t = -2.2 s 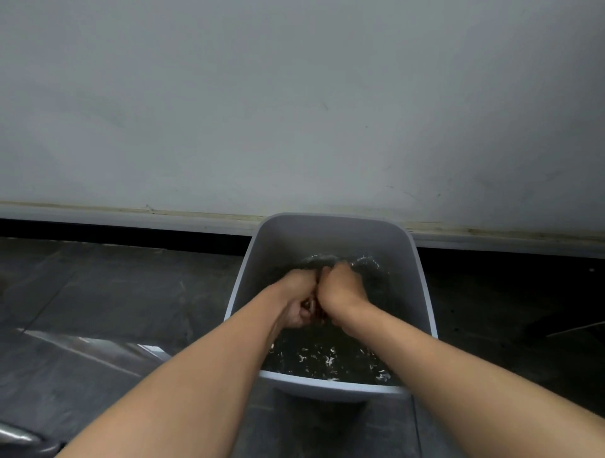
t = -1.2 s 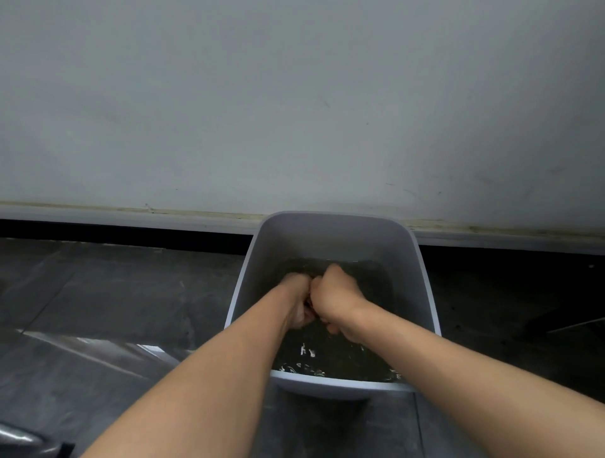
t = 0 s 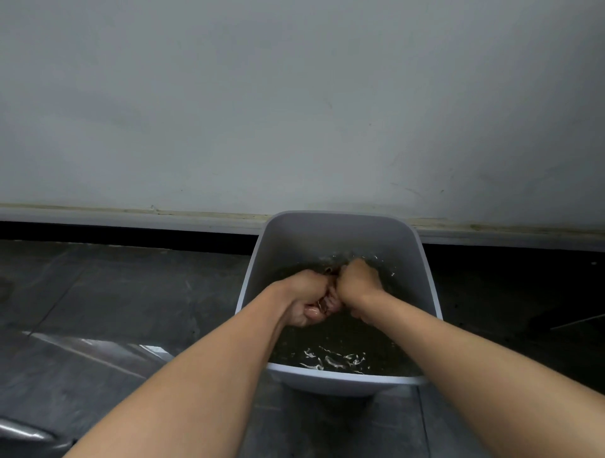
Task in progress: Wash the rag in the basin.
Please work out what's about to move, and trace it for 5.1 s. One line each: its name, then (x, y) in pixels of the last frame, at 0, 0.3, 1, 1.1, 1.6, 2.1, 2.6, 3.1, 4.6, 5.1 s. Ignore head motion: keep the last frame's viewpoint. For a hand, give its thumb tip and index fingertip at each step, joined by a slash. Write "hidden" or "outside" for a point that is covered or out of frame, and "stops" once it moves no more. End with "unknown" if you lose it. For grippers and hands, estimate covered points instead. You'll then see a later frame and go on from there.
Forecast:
brownish-pink rag: (328, 300) (329, 294) (321, 309) (329, 302) (329, 305) (327, 305) (338, 298) (331, 304) (336, 318) (335, 295)
left hand: (328, 288)/(334, 292) (327, 279)/(335, 295) (317, 282)/(335, 289) (314, 291)/(331, 298) (331, 306)/(327, 312) (333, 274)/(335, 290) (342, 260)/(343, 274) (330, 304)/(331, 285) (323, 305)/(332, 308) (320, 286)/(330, 290)
right hand: (343, 276)/(338, 286) (352, 296)/(353, 267) (329, 267)/(321, 287) (346, 276)/(337, 286) (335, 314)/(334, 297) (348, 266)/(335, 280) (345, 253)/(338, 262) (343, 300)/(333, 265) (338, 297)/(337, 300) (359, 282)/(352, 268)

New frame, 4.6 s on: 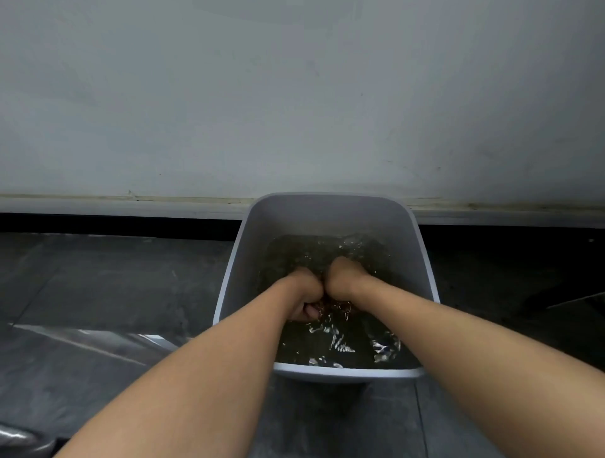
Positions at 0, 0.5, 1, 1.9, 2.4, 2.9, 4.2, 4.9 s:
brownish-pink rag: (328, 304) (326, 282) (330, 296) (340, 258) (342, 254) (348, 285) (331, 278) (340, 268)
left hand: (315, 292)/(324, 294) (311, 273)/(321, 276) (311, 310)/(313, 300) (350, 229)/(363, 240) (354, 281)/(346, 257) (340, 268)/(351, 252) (324, 284)/(322, 291) (323, 256)/(324, 254)
right hand: (330, 283)/(329, 286) (352, 267)/(344, 253) (353, 302)/(341, 289) (340, 250)/(336, 250) (338, 264)/(340, 246) (332, 295)/(322, 297) (332, 286)/(338, 277) (321, 289)/(320, 296)

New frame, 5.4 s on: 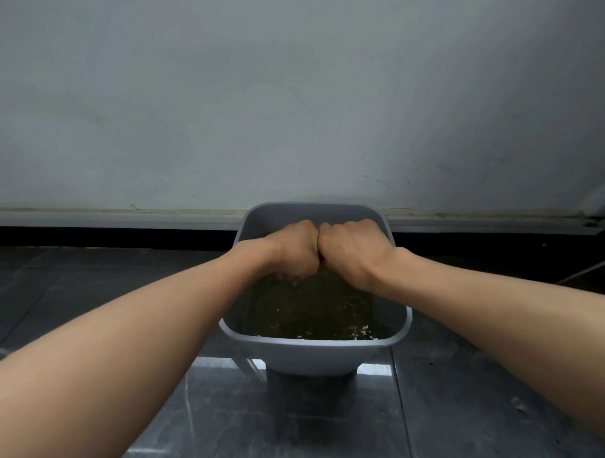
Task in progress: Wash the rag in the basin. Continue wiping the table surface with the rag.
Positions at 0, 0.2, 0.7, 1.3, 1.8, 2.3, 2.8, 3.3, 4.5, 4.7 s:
brownish-pink rag: (320, 255) (314, 257) (359, 43) hidden hidden hidden hidden hidden hidden hidden
left hand: (309, 263)/(313, 270) (304, 260)/(315, 267) (349, 25)/(355, 23) unknown
right hand: (327, 251)/(324, 239) (324, 241)/(316, 220) (349, 54)/(365, 66) unknown

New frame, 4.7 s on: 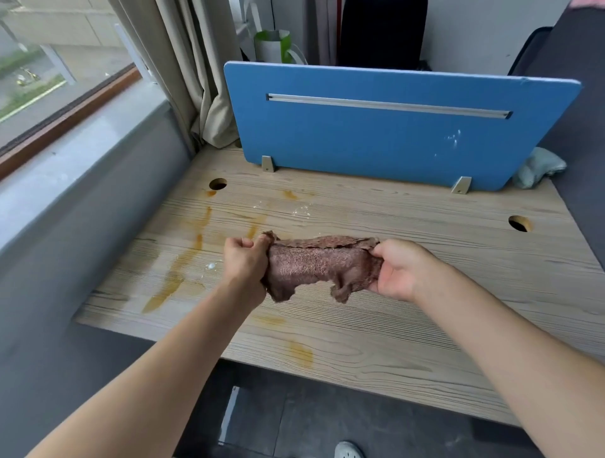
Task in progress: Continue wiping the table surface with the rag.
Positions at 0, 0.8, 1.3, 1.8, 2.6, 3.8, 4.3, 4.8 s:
brownish-pink rag: (320, 265) (336, 286) (306, 334) (297, 344) (308, 347) (302, 323) (298, 311) (311, 309)
left hand: (265, 237)/(254, 242) (290, 278)/(294, 284) (299, 308)/(298, 318) (291, 331)/(284, 313) (319, 388)/(322, 346) (314, 344)/(312, 317) (322, 328)/(314, 304) (326, 330)/(322, 303)
right hand: (370, 259)/(356, 257) (367, 284)/(369, 287) (310, 330)/(315, 283) (302, 347)/(312, 323) (345, 370)/(336, 333) (366, 356)/(351, 303) (361, 343)/(346, 288) (361, 342)/(346, 288)

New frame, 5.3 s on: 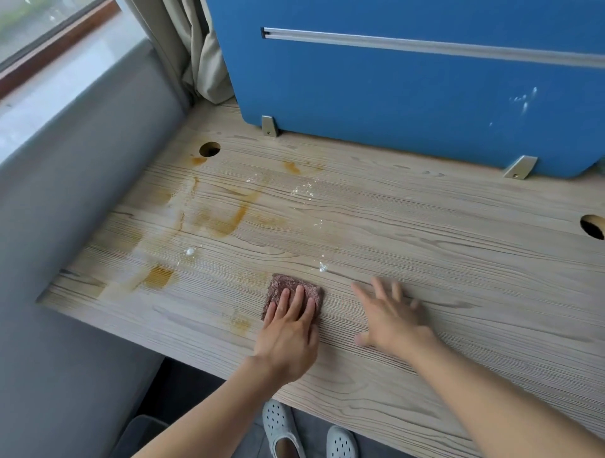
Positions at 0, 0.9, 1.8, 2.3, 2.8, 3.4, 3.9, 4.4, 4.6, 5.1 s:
brownish-pink rag: (294, 297) (296, 277) (308, 265) (307, 254) (319, 255) (321, 242) (321, 229) (324, 230) (325, 229) (332, 226)
left hand: (316, 322)/(313, 291) (315, 301)/(315, 272) (322, 288)/(325, 262) (329, 280)/(329, 253) (333, 279)/(337, 254) (337, 269)/(341, 243) (335, 254)/(341, 230) (341, 256)/(345, 230) (347, 249)/(344, 224) (349, 245)/(348, 221)
right hand: (356, 343)/(350, 284) (358, 332)/(355, 272) (356, 312)/(355, 255) (361, 305)/(355, 242) (359, 306)/(356, 244) (366, 287)/(362, 233) (368, 288)/(362, 234) (365, 288)/(362, 234) (374, 270)/(372, 216) (377, 265)/(373, 211)

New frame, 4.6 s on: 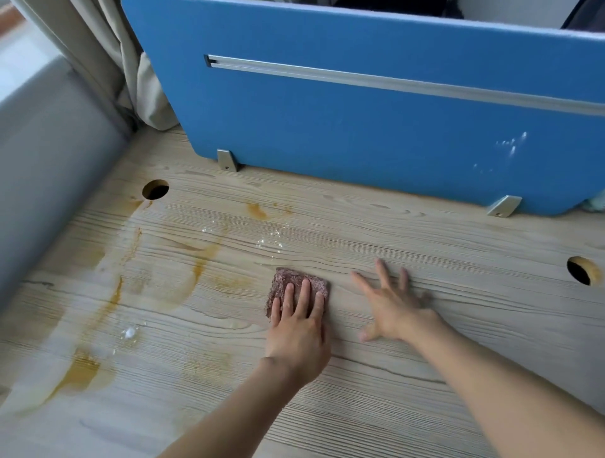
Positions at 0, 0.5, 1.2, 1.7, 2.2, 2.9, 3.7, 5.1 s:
brownish-pink rag: (298, 293) (306, 288) (309, 275) (311, 267) (319, 264) (317, 248) (319, 229) (329, 209)
left hand: (325, 319)/(319, 285) (328, 313)/(324, 279) (333, 295)/(327, 266) (343, 286)/(330, 257) (346, 288)/(338, 258) (340, 272)/(335, 244) (343, 250)/(337, 225) (350, 226)/(346, 203)
right hand: (357, 339)/(351, 270) (360, 331)/(352, 264) (379, 317)/(369, 258) (380, 315)/(368, 259) (377, 313)/(367, 258) (378, 297)/(367, 240) (375, 279)/(363, 230) (375, 267)/(364, 218)

